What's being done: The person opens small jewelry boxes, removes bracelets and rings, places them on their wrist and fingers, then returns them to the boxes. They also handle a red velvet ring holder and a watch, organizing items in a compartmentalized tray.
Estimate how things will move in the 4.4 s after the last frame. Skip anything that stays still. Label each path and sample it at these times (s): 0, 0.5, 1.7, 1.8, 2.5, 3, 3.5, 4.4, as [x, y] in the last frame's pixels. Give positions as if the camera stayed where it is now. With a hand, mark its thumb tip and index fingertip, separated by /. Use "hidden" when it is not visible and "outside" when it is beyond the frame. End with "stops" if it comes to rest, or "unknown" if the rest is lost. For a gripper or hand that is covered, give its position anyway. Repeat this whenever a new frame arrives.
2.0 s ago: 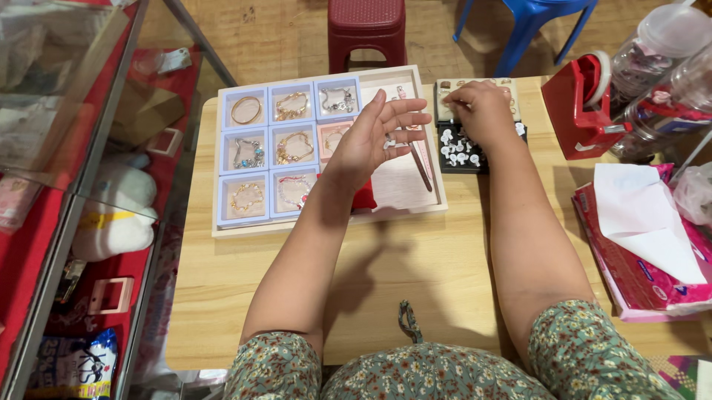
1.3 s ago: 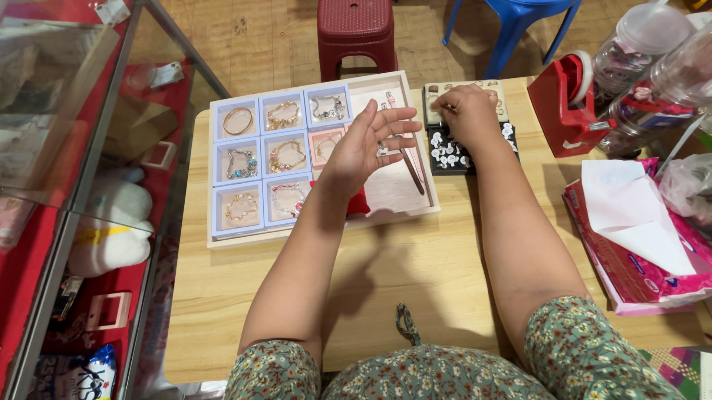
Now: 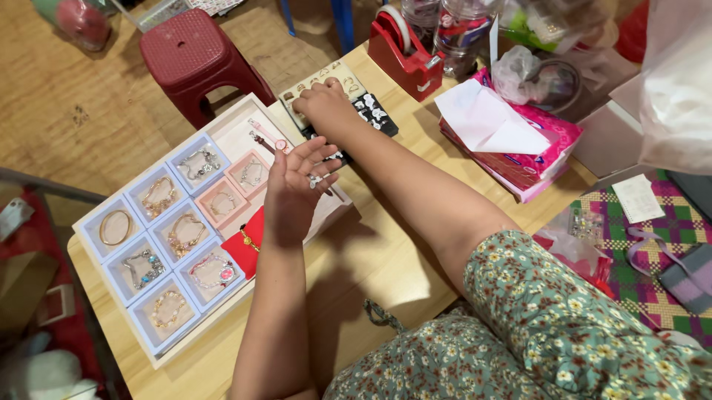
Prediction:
left hand: [279, 150]/[323, 141] [253, 157]/[298, 142] [252, 169]/[285, 147] [280, 170]/[300, 153] [328, 152]/[308, 130] [333, 156]/[313, 136] stops
right hand: [309, 114]/[302, 113] [322, 128]/[315, 127] [314, 123]/[309, 122] [314, 125]/[311, 125] [316, 125]/[315, 124] [314, 126]/[315, 126] [313, 128]/[315, 128] [315, 133]/[313, 132]

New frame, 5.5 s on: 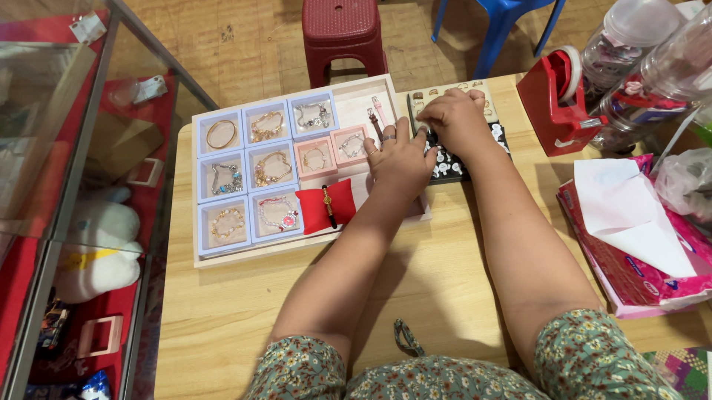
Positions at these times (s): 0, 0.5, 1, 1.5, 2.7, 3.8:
small gold ring: hidden hidden hidden [438, 108] [472, 102] [434, 110]
left hand: [435, 152]/[421, 129] [434, 152]/[423, 129] [437, 126]/[425, 99] [438, 129]/[431, 114] [439, 149]/[433, 125] [441, 152]/[431, 124]
right hand: [427, 124]/[422, 121] [434, 112]/[424, 104] [464, 70]/[432, 95] [443, 95]/[432, 104] [473, 104]/[474, 97] [440, 111]/[436, 108]

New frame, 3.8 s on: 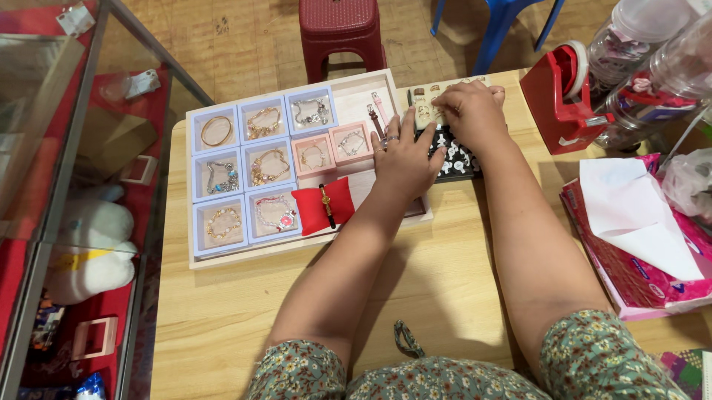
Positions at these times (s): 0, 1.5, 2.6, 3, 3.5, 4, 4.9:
left hand: [443, 151]/[433, 123] [343, 112]/[379, 80] [424, 111]/[429, 110] [426, 119]/[413, 101] [434, 146]/[425, 123] stops
right hand: [443, 110]/[438, 107] [417, 130]/[409, 113] [434, 109]/[433, 89] [440, 98]/[440, 94] [441, 104]/[443, 100] [443, 104]/[441, 101] [448, 109]/[438, 107]

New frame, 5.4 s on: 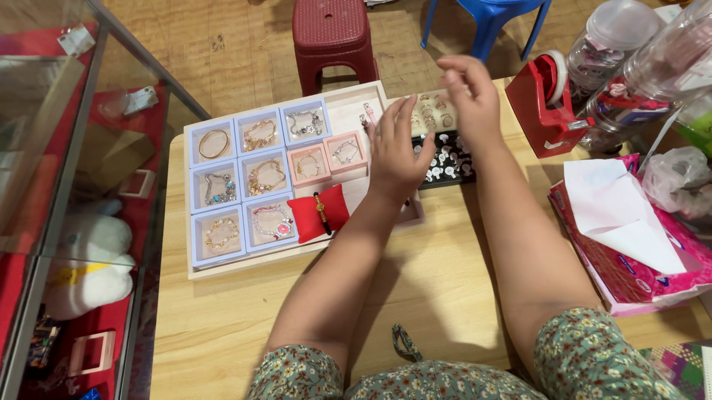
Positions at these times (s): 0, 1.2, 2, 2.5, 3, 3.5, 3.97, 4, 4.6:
small gold ring: hidden hidden [466, 93] [467, 103] [465, 106] [463, 107] hidden hidden hidden
left hand: [431, 134]/[411, 95] [440, 137]/[436, 119] [427, 154]/[431, 115] [421, 159]/[426, 129] [420, 160]/[423, 133] stops
right hand: [449, 75]/[442, 64] [448, 99]/[423, 90] [466, 95]/[473, 90] [469, 109]/[471, 103] [469, 115]/[465, 108] [464, 112]/[466, 108] [456, 120]/[449, 112] [454, 122]/[446, 113] [454, 121]/[455, 114]

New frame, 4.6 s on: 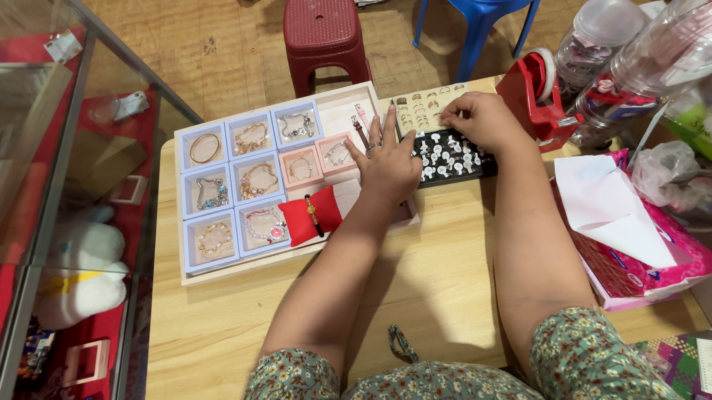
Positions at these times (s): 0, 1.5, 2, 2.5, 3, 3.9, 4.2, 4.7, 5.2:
left hand: [412, 161]/[413, 135] [412, 160]/[413, 134] [412, 161]/[413, 134] [412, 161]/[414, 134] [419, 156]/[422, 129] [437, 156]/[431, 137] [437, 156]/[432, 138] [435, 158]/[432, 137] [435, 145]/[449, 118]
right hand: [444, 123]/[445, 116] [443, 121]/[447, 117] [443, 124]/[443, 119] [442, 120]/[441, 116] [439, 128]/[438, 124] [442, 126]/[442, 120] [443, 129]/[441, 126] [439, 129]/[438, 127] [438, 118]/[431, 100]

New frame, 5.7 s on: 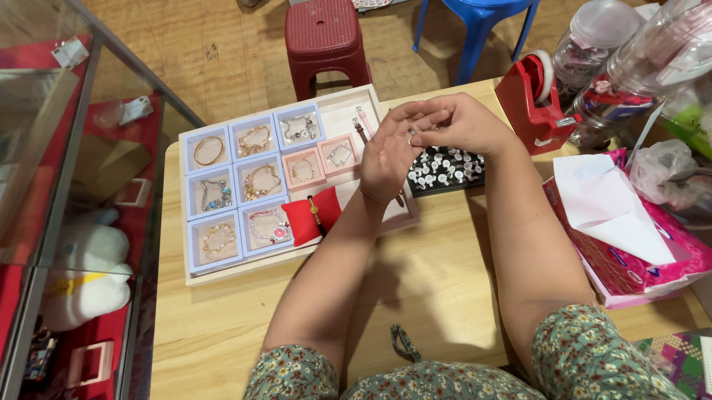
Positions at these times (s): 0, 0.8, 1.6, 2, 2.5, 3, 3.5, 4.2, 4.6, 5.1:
silver ring with white tag: [412, 137] [424, 148] [428, 151] [430, 149] [437, 139] [459, 122] [459, 135] hidden hidden hidden
left hand: [381, 128]/[422, 106] [350, 122]/[419, 101] [364, 129]/[431, 115] [376, 134]/[441, 126] [374, 134]/[440, 129] [432, 135]/[432, 118] [446, 147]/[445, 141] [444, 156]/[445, 150] [444, 159]/[447, 154] [452, 182]/[460, 180]
right hand: [420, 138]/[408, 117] [433, 151]/[423, 134] [437, 149]/[426, 135] [434, 150]/[431, 141] [440, 142]/[430, 131] [469, 115]/[460, 115] [470, 135]/[463, 129] [493, 176]/[491, 171] stops

